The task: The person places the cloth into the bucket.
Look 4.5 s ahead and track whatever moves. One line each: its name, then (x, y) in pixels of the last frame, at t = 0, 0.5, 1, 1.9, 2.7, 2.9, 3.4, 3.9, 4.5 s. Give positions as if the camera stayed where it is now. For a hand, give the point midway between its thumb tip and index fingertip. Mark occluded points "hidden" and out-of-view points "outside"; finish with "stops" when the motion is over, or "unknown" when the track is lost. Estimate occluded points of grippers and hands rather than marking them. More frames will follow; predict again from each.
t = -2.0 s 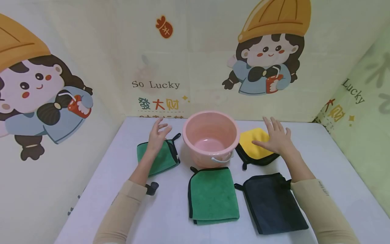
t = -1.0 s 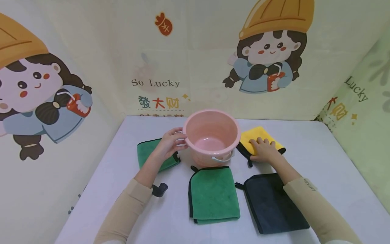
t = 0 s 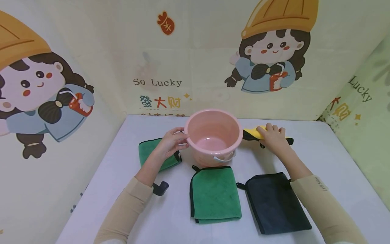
yellow cloth with black trim: (263, 134) (265, 117) (249, 111) (218, 123) (212, 126) (211, 127) (210, 130) (211, 133) hidden
right hand: (261, 137) (266, 122) (250, 117) (216, 129) (207, 136) (206, 137) (205, 141) (205, 145) unknown

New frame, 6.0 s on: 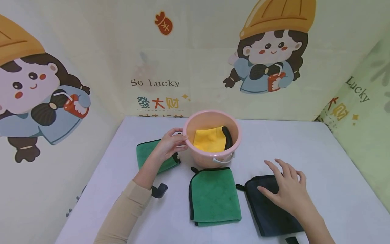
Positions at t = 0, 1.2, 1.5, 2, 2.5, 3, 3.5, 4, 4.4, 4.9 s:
dark gray cloth: (275, 205) (274, 204) (276, 203) (278, 200) (281, 186) (279, 153) (258, 131) (239, 127) (233, 125) (221, 128)
right hand: (264, 177) (261, 200) (265, 198) (267, 196) (272, 181) (270, 152) (248, 131) (225, 128) (217, 126) (204, 132)

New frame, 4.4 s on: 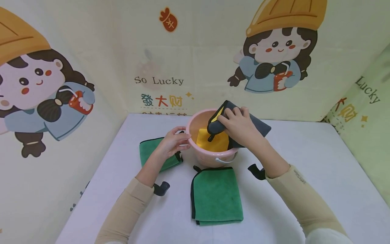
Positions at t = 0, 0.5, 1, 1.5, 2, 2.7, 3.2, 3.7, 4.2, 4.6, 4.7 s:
dark gray cloth: (237, 125) (225, 128) (220, 132) (219, 133) (219, 134) stops
right hand: (221, 126) (207, 131) (201, 135) (200, 137) (201, 142) (201, 142) (211, 138) (227, 159) (229, 178) (220, 198) (219, 200)

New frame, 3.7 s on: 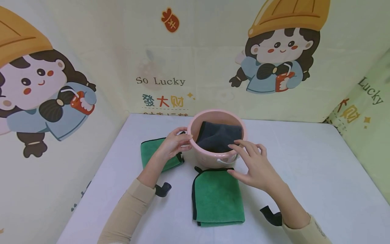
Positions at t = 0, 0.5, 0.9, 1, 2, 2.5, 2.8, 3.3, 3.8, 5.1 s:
green cloth with black trim: (218, 197) (218, 197) (218, 197) (218, 197) (217, 195) (218, 195) (219, 194) (226, 182) (233, 166) (218, 118)
right hand: (229, 160) (231, 179) (221, 199) (221, 201) (225, 200) (226, 201) (228, 198) (236, 184) (245, 163) (227, 117)

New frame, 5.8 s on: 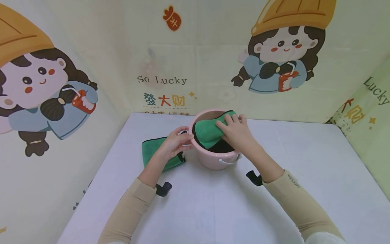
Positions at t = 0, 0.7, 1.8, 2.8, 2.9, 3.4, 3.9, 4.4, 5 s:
green cloth with black trim: (214, 130) (216, 133) (221, 135) stops
left hand: (191, 132) (191, 132) (191, 132) (191, 131) (191, 131) (189, 131) (171, 141) (168, 158) (167, 160)
right hand: (220, 130) (216, 137) (219, 126) (249, 129) stops

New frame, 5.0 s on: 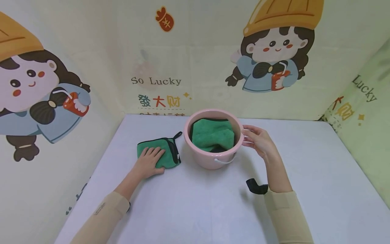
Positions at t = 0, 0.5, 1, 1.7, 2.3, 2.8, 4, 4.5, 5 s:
green cloth with black trim: (158, 154) (157, 153) (156, 150) (155, 120) (182, 117) (197, 125) (213, 129) (212, 131) (212, 133)
left hand: (163, 160) (164, 158) (162, 154) (156, 121) (184, 120) (203, 129) (225, 137) (224, 141) (222, 144)

